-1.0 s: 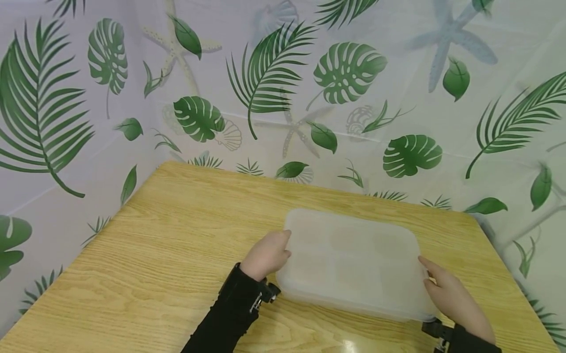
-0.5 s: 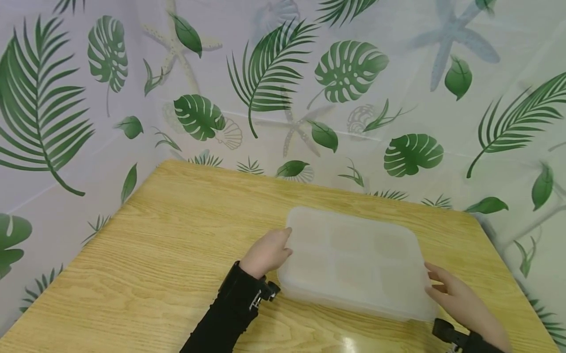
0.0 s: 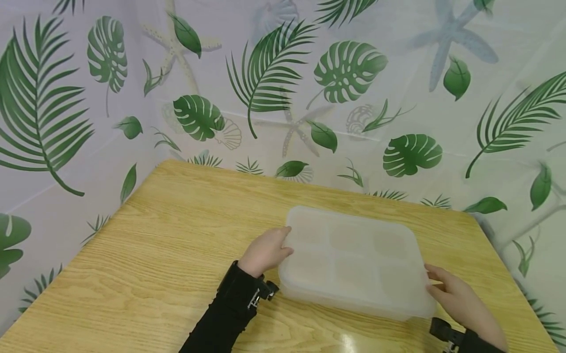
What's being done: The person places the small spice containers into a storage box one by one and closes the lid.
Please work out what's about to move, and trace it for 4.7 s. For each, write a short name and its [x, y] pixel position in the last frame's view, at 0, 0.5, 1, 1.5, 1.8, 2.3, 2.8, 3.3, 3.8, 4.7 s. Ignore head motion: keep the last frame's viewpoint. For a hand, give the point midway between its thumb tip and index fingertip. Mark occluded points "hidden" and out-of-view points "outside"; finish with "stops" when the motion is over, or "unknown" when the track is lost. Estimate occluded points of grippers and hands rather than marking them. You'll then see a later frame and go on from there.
left hand: [300, 232] [300, 230] [299, 229] [299, 229] [303, 234] [317, 222] [308, 215] [306, 213] [302, 229] unknown
right hand: [420, 266] [421, 264] [420, 263] [416, 260] [408, 256] [381, 247] [398, 241] [395, 236] [400, 249] unknown

